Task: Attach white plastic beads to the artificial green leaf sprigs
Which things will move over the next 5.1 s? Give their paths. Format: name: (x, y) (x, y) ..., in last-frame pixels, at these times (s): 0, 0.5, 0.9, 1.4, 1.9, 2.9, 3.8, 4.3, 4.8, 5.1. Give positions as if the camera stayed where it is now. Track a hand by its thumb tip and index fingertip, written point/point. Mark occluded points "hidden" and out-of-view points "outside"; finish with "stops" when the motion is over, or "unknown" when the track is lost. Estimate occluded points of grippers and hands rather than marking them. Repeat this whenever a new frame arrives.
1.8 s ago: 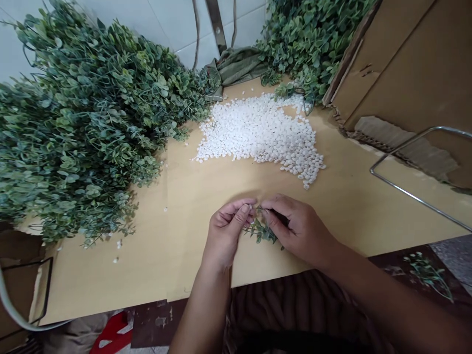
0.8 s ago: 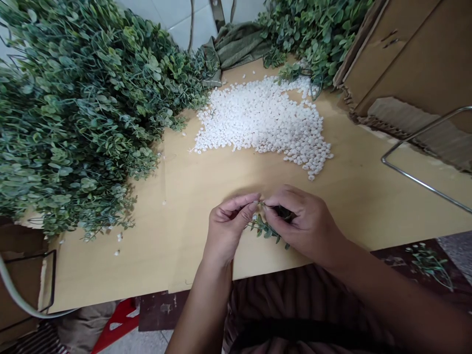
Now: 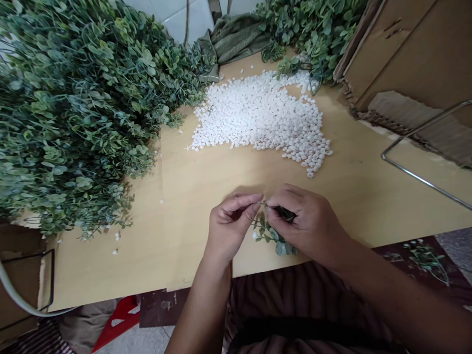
green leaf sprig: (274, 229) (277, 231) (279, 233) (278, 234) (282, 233) (292, 234) (308, 218) (311, 230) stops
white plastic bead: hidden hidden hidden hidden hidden (274, 208) (296, 190) (299, 203) stops
white plastic bead: hidden hidden hidden hidden hidden hidden (251, 149) (276, 197) stops
left hand: (266, 207)/(265, 198) (265, 207)/(267, 202) (265, 207)/(266, 202) (266, 208)/(268, 206) (271, 208)/(271, 207) (263, 207)/(267, 207) (247, 155)/(251, 153) (283, 201)/(273, 193) (285, 202)/(278, 194) (287, 201)/(279, 195)
right hand: (273, 208)/(273, 218) (277, 210)/(275, 220) (275, 209)/(271, 219) (272, 211)/(271, 222) (273, 211)/(274, 221) (281, 208)/(267, 208) (295, 190)/(284, 192) (289, 199)/(287, 209) (291, 200)/(296, 212) (290, 202)/(295, 213)

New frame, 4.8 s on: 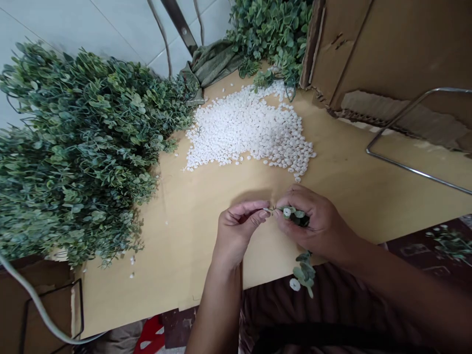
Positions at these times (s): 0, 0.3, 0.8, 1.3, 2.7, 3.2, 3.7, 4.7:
green leaf sprig: hidden hidden hidden hidden hidden hidden (213, 209) (271, 193)
left hand: (271, 213)/(266, 205) (273, 212)/(268, 206) (272, 213)/(268, 207) (275, 211)/(268, 205) (190, 201)/(194, 195) (144, 206)/(147, 199) (197, 219)/(203, 209) (251, 231)/(266, 222)

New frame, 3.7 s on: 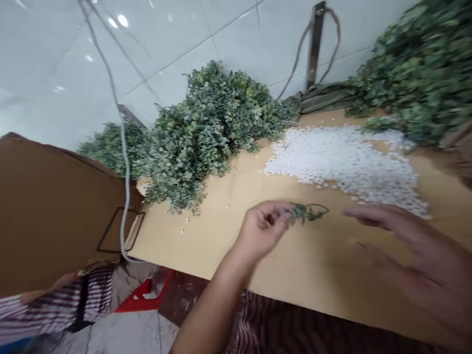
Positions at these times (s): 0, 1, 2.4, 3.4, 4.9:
green leaf sprig: (305, 212) (371, 228) (350, 240) (349, 251) (353, 253)
white plastic bead: hidden hidden (333, 218) hidden (342, 235)
left hand: (287, 213)/(292, 209) (328, 252)/(350, 252) (341, 220)/(330, 212) (350, 236)/(340, 231) (354, 242)/(340, 234)
right hand: (345, 244)/(337, 216) (388, 218)/(363, 215) (356, 232)/(355, 242) (349, 238)/(344, 249) (353, 242)/(356, 257)

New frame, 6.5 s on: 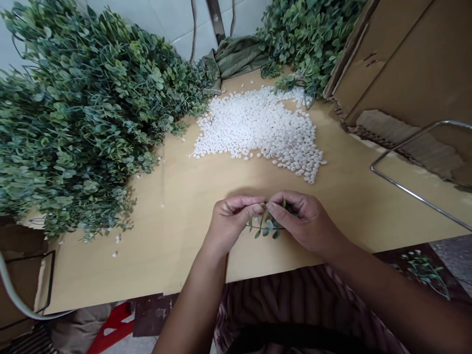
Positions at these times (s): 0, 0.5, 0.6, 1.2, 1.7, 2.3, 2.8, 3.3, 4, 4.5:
green leaf sprig: (268, 219) (271, 210) (270, 211) (272, 217) (273, 209) (272, 209) (279, 209) (278, 210) stops
white plastic bead: hidden (269, 195) (269, 196) (278, 221) (267, 220) (254, 218) hidden hidden hidden hidden
white plastic bead: hidden hidden hidden hidden (232, 155) (248, 195) (255, 200) (262, 205) stops
left hand: (265, 206)/(261, 202) (271, 216)/(267, 220) (271, 214)/(264, 215) (270, 200)/(264, 199) (232, 158)/(235, 153) (250, 192)/(247, 192) (271, 203)/(266, 200) (273, 209)/(265, 207) stops
right hand: (269, 206)/(270, 217) (270, 201)/(274, 207) (274, 204)/(275, 208) (264, 207)/(265, 201) (269, 200)/(264, 194) (268, 205)/(265, 212) (272, 206)/(270, 213) (273, 205)/(273, 211) (273, 206)/(272, 211) (273, 208)/(274, 215)

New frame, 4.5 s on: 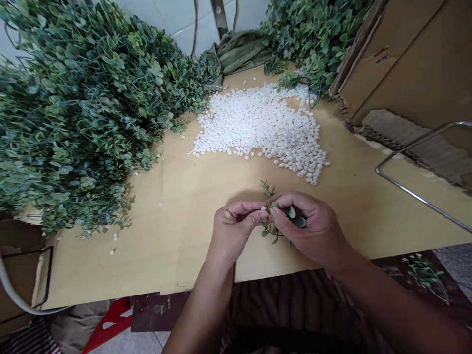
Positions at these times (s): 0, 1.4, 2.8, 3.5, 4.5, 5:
green leaf sprig: (277, 213) (274, 216) (274, 216) (275, 216) (284, 221) (275, 223)
left hand: (276, 213)/(265, 209) (268, 209)/(264, 205) (273, 210)/(266, 209) (267, 195)/(269, 190) (270, 208)/(270, 207) (268, 203)/(267, 196)
right hand: (274, 209)/(274, 217) (272, 208)/(270, 212) (272, 210)/(270, 216) (291, 219)/(282, 207) (286, 209)/(277, 212) (273, 208)/(271, 218)

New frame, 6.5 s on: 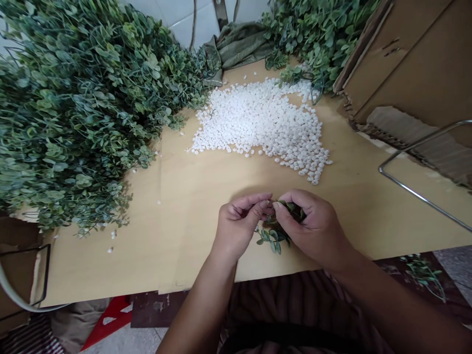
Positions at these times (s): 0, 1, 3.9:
left hand: (273, 203)/(272, 197) (271, 205)/(274, 200) (160, 226)/(167, 220)
right hand: (279, 204)/(280, 216) (280, 206)/(282, 218) (241, 270)/(221, 251)

